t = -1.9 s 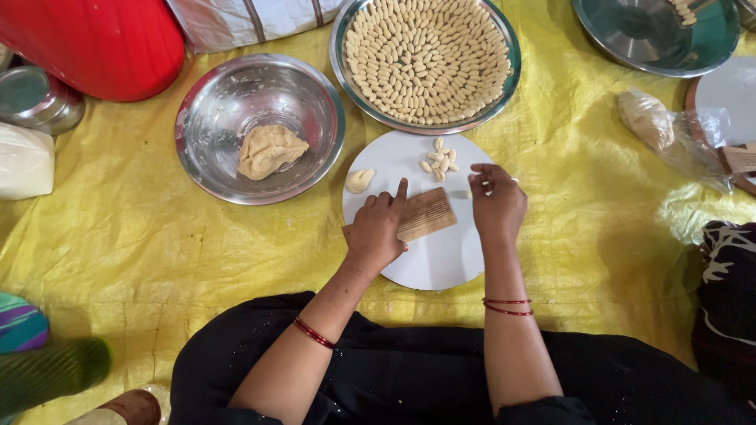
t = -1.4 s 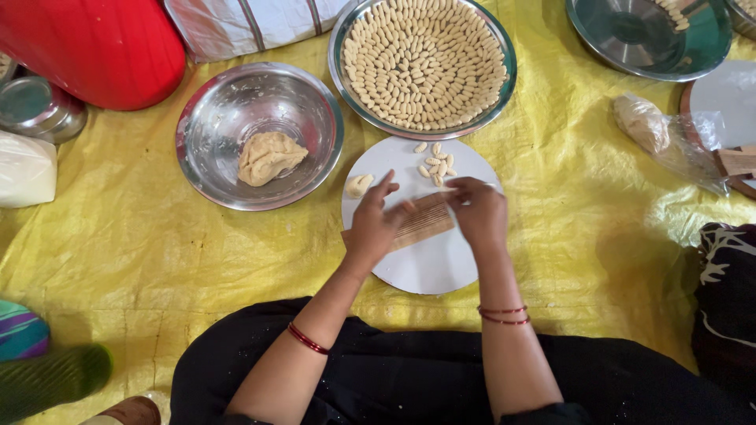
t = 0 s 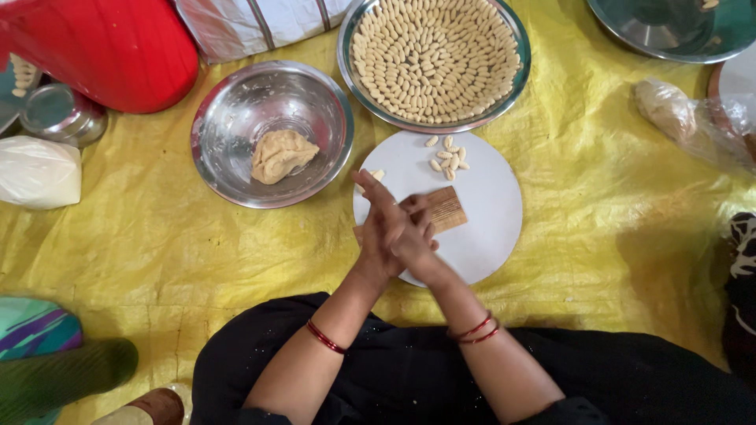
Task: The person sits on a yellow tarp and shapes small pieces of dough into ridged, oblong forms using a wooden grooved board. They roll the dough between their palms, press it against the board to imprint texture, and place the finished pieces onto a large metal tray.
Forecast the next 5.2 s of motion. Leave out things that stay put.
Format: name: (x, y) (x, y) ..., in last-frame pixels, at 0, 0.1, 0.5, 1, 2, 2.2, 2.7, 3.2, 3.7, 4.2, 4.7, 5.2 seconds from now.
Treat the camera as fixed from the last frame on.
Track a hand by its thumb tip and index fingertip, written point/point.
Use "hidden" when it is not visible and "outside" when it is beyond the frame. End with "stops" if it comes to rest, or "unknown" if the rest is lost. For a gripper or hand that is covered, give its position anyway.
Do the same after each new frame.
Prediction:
large round metal tray of shaped dough: (433, 54) (433, 54) (433, 54) (433, 54) (433, 54) (433, 54) (438, 54) (443, 53) (446, 52) (443, 49) (449, 50) (454, 55)
ridged oblong dough piece: hidden (391, 247) hidden hidden (456, 202) (458, 201) (484, 184) (491, 173) (493, 170) (490, 167) (491, 171) (515, 155)
left hand: (359, 182)/(411, 210) (360, 182)/(425, 183) (367, 168)/(397, 159) (433, 249)/(432, 185) (436, 243)/(423, 174) (439, 241)/(423, 175) (374, 101)/(372, 106) (380, 107)/(385, 101) (399, 119)/(399, 124) (381, 99)/(361, 92) (392, 108)/(387, 114) (407, 148)/(403, 135)
right hand: (380, 226)/(361, 185) (396, 206)/(377, 185) (396, 226)/(402, 214) (431, 218)/(438, 214) (478, 188)/(498, 177) (448, 216)/(465, 201) (479, 185)/(488, 179) (482, 180)/(491, 175) (482, 175)/(489, 171) (480, 174)/(489, 169) (481, 178)/(487, 172) (515, 164)/(508, 157)

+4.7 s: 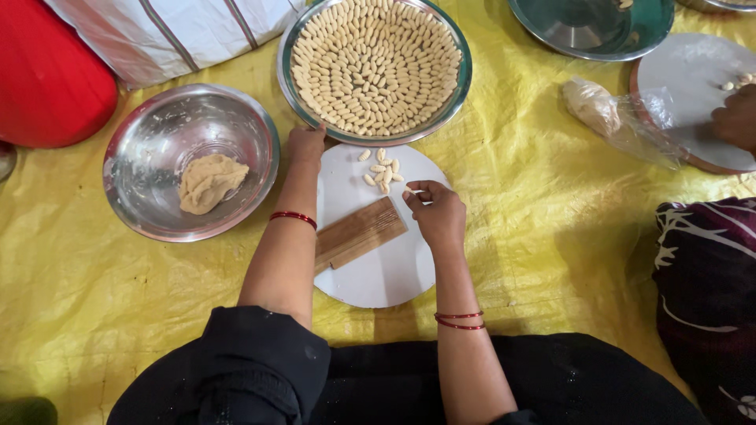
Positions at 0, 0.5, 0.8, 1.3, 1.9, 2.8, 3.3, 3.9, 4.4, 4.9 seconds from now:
ridged oblong dough piece: (409, 190) (437, 170) (444, 139) (453, 96) hidden hidden hidden hidden hidden hidden
left hand: (327, 125)/(323, 132) (336, 168)/(330, 156) (368, 232)/(370, 226) stops
right hand: (406, 195)/(413, 188) (443, 177)/(437, 170) (476, 122)/(474, 116) (456, 96)/(462, 92) (431, 107)/(428, 108) (459, 98)/(462, 95) (448, 104)/(457, 99) (386, 145)/(377, 148) (431, 115)/(431, 103) (452, 109)/(442, 112)

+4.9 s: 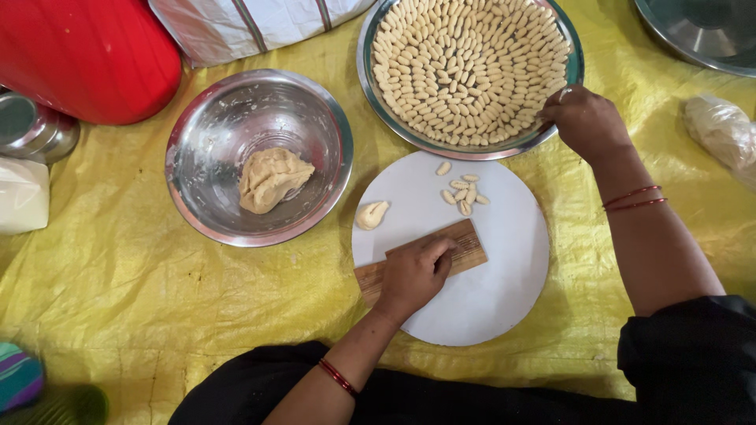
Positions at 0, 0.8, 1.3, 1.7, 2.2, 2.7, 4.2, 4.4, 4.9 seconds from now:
ridged oblong dough piece: (443, 168) (441, 170) (534, 113) hidden hidden hidden hidden hidden hidden
ridged oblong dough piece: (482, 198) (482, 198) (482, 198) (482, 198) (482, 198) (482, 198) (482, 198) (476, 200) (545, 124)
right hand: (556, 116)/(542, 118) (441, 175)/(438, 171) (550, 108)/(539, 101) (543, 118)/(539, 112) (541, 119)/(542, 109) (549, 122)/(545, 110) (495, 188)/(495, 178) (476, 209)/(479, 198) (543, 127)/(547, 117)

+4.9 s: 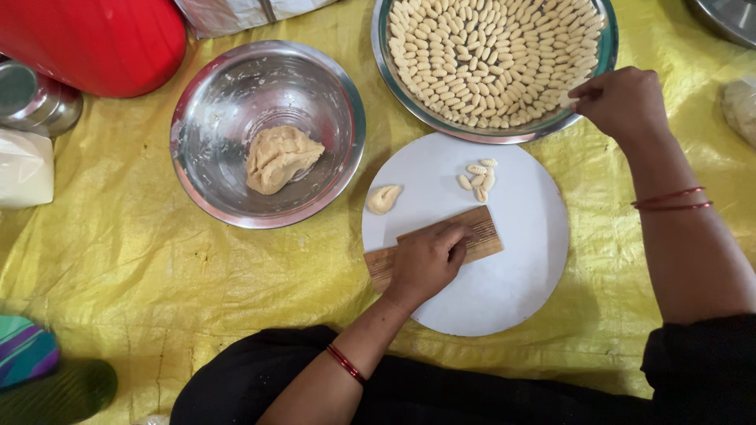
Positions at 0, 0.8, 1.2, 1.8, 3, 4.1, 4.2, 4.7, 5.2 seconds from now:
ridged oblong dough piece: (488, 162) (488, 162) (488, 162) (567, 105) hidden hidden hidden hidden hidden
ridged oblong dough piece: (476, 169) (476, 169) (476, 169) (476, 169) (476, 170) (547, 115) hidden hidden hidden
right hand: (571, 105)/(577, 94) (571, 99)/(564, 101) (498, 165)/(481, 157) (567, 105)/(570, 95) (487, 177)/(473, 165) (558, 112)/(549, 111) (563, 112)/(550, 114) (578, 109)/(554, 115) (495, 192)/(486, 176)

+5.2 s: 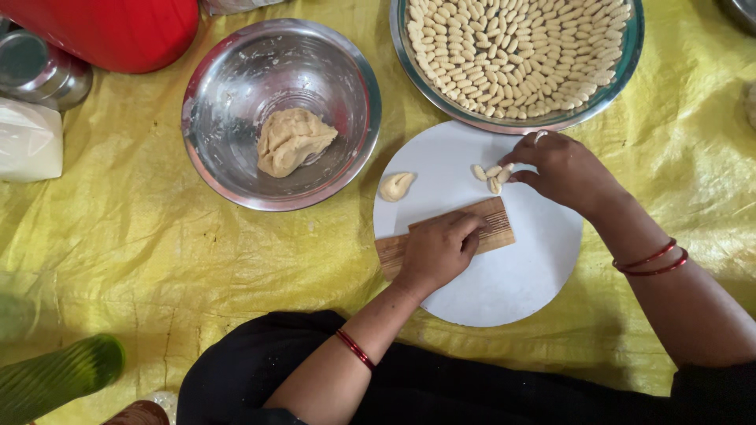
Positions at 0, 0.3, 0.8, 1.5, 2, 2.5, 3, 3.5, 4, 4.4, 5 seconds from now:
ridged oblong dough piece: (507, 166) (532, 158) (561, 108) hidden hidden hidden hidden hidden hidden hidden hidden
ridged oblong dough piece: (503, 176) (503, 176) (503, 176) (503, 176) (518, 169) hidden hidden hidden hidden hidden hidden
ridged oblong dough piece: (478, 172) (478, 172) (478, 172) (478, 172) (478, 172) (478, 172) (478, 172) (512, 154) hidden hidden hidden
ridged oblong dough piece: (493, 171) (493, 171) (493, 171) (493, 171) (493, 171) (493, 171) (493, 171) (493, 171) (493, 171) (493, 171) (530, 113)
right hand: (511, 180)/(503, 163) (537, 161)/(537, 152) (564, 102)/(573, 100) (559, 99)/(565, 100) (517, 173)/(524, 160) (552, 109)/(558, 103) (511, 161)/(510, 158) (513, 162)/(510, 149) (541, 114)/(550, 108) (524, 129)/(522, 123) (540, 115)/(537, 110)

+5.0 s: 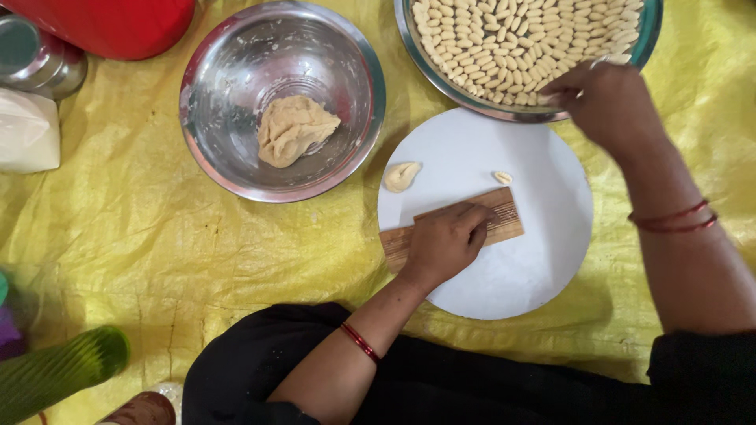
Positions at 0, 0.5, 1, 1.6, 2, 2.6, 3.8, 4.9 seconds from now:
large round metal tray of shaped dough: (528, 20) (528, 20) (528, 20) (528, 20) (528, 20) (528, 20) (535, 14) (533, 4)
ridged oblong dough piece: (502, 177) (502, 177) (502, 177) (536, 130) (536, 98) (547, 99) hidden hidden
right hand: (553, 98)/(550, 93) (558, 101)/(546, 99) (532, 146)/(526, 138) (535, 131)/(536, 115) (536, 88)/(535, 84) (549, 86)/(548, 86) (465, 112)/(475, 96) (493, 104)/(492, 106)

